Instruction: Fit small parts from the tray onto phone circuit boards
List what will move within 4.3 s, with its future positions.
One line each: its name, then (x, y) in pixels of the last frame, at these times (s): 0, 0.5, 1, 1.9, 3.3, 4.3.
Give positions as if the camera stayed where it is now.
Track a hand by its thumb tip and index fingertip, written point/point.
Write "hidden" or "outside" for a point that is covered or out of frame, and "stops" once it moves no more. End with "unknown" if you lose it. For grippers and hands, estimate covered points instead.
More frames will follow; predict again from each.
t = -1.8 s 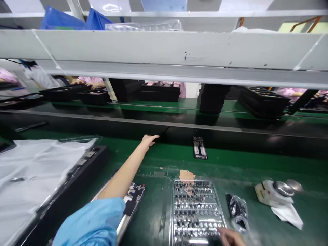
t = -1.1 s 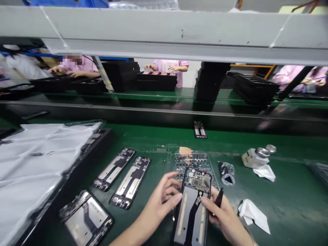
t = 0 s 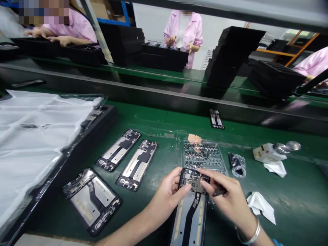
phone assembly with bent black flex cable: (191, 207) (163, 210) (163, 212) stops
black tweezers: (218, 193) (218, 180) (203, 180) (207, 193) (191, 166) (196, 184)
tiny black phone component: hidden hidden hidden (191, 187) hidden (184, 176)
left hand: (194, 185)/(194, 176) (165, 187)/(161, 176) (166, 187)/(164, 178) (188, 191)/(186, 200) (184, 180)/(186, 185) (184, 174)/(184, 183)
right hand: (205, 183)/(198, 171) (209, 179)/(207, 180) (203, 180)/(202, 182) (193, 191)/(194, 193) (192, 167)/(190, 169) (187, 179)/(186, 179)

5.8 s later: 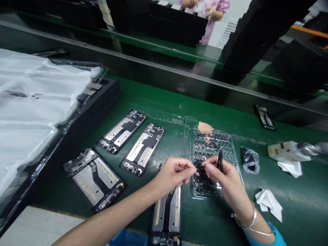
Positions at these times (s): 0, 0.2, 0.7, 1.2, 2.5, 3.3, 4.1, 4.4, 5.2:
phone assembly with bent black flex cable: (167, 208) (167, 208) (167, 208) (167, 208) (167, 208) (167, 208) (168, 205) (173, 212) (199, 205)
black tweezers: (220, 164) (274, 182) (299, 204) (314, 152) (268, 206) (259, 183) (260, 183) (238, 183) (227, 172)
white wiping cloth: (269, 204) (269, 204) (278, 197) (309, 163) (259, 179) hidden hidden (271, 189) (271, 189)
left hand: (197, 169)/(196, 176) (197, 171)/(196, 179) (199, 173)/(196, 181) (199, 170)/(196, 179) (199, 172)/(197, 182) (169, 167)/(172, 169) (169, 181)/(177, 163) (174, 191)/(177, 164) (211, 180)/(202, 175)
right hand: (207, 164)/(204, 164) (265, 176)/(259, 172) (287, 191)/(282, 190) (307, 152)/(311, 151) (250, 188)/(250, 176) (250, 174)/(253, 166) (251, 176)/(250, 169) (216, 178)/(212, 170) (205, 178)/(209, 179)

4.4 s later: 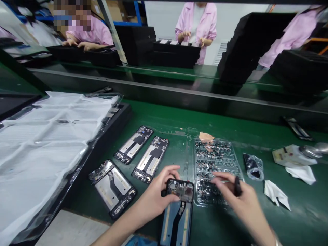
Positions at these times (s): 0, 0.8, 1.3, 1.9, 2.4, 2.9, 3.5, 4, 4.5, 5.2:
phone assembly with bent black flex cable: (177, 215) (201, 208) (198, 202) (199, 199) (202, 184) (203, 181) (199, 146) (233, 111) stops
phone assembly with straight black flex cable: (151, 159) (151, 159) (151, 159) (151, 159) (151, 159) (151, 159) (151, 159) (153, 160) (194, 190) (199, 191)
black tweezers: (237, 187) (226, 176) (220, 179) (222, 177) (237, 179) (239, 180) (223, 149) (241, 121) (236, 179) (241, 184)
left hand: (178, 197)/(180, 170) (210, 184)/(202, 180) (209, 186)/(202, 180) (208, 181)/(206, 175) (194, 176)/(212, 182) (194, 173)/(225, 197) (175, 156)/(170, 136) (165, 155)/(162, 140) (195, 165)/(214, 176) (197, 175)/(228, 192)
right hand: (215, 182)/(213, 176) (206, 183)/(210, 185) (207, 182)/(209, 187) (208, 180)/(212, 184) (221, 175)/(217, 173) (220, 175)/(220, 178) (209, 148)/(209, 145) (230, 119)/(226, 119) (218, 173)/(214, 163) (221, 178)/(218, 169)

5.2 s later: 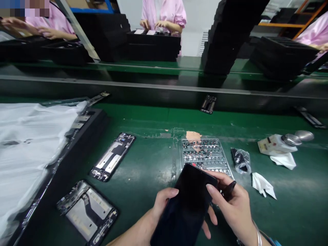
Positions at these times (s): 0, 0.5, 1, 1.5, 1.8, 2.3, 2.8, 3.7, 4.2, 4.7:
phone assembly with straight black flex cable: (184, 206) (185, 209) (185, 213) (186, 212) (187, 215) (186, 227) (184, 229) (179, 236) stops
black tweezers: (229, 190) (229, 192) (233, 199) (234, 199) (240, 183) (230, 183) (219, 175) (201, 195) stops
left hand: (180, 189)/(215, 202) (180, 191)/(215, 202) (181, 209)/(216, 192) (180, 188)/(219, 202) (201, 201)/(197, 176) (200, 208)/(199, 193) (201, 210)/(200, 197) (201, 210)/(200, 193) (199, 209)/(200, 196) (198, 207)/(199, 193)
right hand: (208, 185)/(205, 174) (208, 185)/(205, 174) (211, 192)/(207, 179) (211, 191)/(207, 179) (237, 168)/(225, 179) (210, 188)/(213, 189) (206, 188)/(209, 189) (200, 198)/(200, 198) (201, 197)/(199, 199) (204, 196)/(199, 198)

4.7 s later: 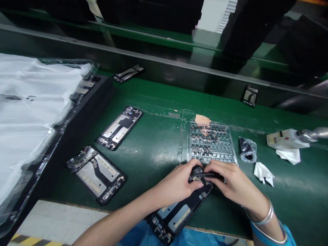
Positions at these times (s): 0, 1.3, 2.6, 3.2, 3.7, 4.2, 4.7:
phone assembly with straight black flex cable: (181, 206) (191, 189) (191, 181) stops
black tweezers: (207, 175) (222, 197) (263, 197) (232, 205) (230, 203) (232, 202) (237, 203)
left hand: (203, 183)/(206, 172) (199, 165)/(199, 175) (194, 167)/(196, 175) (195, 168)/(198, 177) stops
right hand: (209, 175)/(204, 176) (210, 173)/(208, 170) (246, 192)/(224, 184) (213, 185)/(212, 184) (212, 182)/(210, 183) (211, 181)/(208, 181) (218, 179)/(215, 180)

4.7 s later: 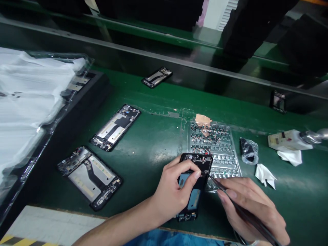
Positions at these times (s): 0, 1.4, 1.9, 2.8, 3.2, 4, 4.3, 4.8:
phone assembly with straight black flex cable: (193, 187) (195, 194) (193, 204) (201, 206) (197, 208) (195, 208) (201, 187) (196, 191)
black tweezers: (244, 213) (235, 173) (232, 176) (229, 167) (227, 170) (228, 177) (240, 171) (255, 185)
left hand: (198, 172)/(199, 181) (198, 166)/(200, 174) (194, 170)/(199, 172) (209, 179)/(203, 169) (207, 175)/(203, 176) (206, 175)/(198, 178) (216, 195)/(207, 156) (195, 182)/(236, 203)
right hand: (222, 185)/(218, 186) (213, 167)/(215, 172) (209, 170)/(211, 175) (210, 169)/(212, 169) (207, 172)/(214, 178) (205, 174)/(213, 183) (219, 165)/(223, 173) (225, 172)/(222, 176)

